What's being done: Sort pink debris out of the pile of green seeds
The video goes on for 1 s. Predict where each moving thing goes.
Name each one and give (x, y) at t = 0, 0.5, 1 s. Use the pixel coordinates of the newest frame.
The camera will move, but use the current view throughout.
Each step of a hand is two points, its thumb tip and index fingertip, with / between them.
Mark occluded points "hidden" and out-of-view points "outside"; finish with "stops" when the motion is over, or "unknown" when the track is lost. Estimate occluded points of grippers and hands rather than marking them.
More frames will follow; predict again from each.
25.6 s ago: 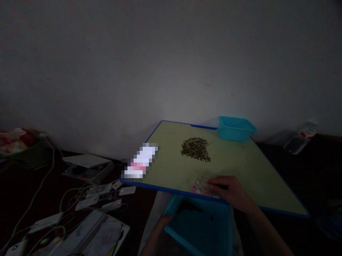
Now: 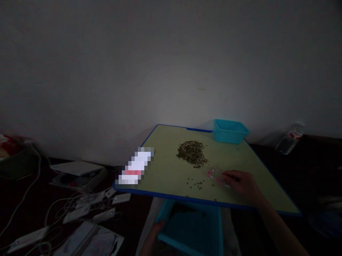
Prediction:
clear plastic scraper with pink pattern: (217, 177) (218, 180) (210, 189)
right hand: (224, 176)/(221, 176) (226, 181)/(225, 185) (219, 188)/(220, 192)

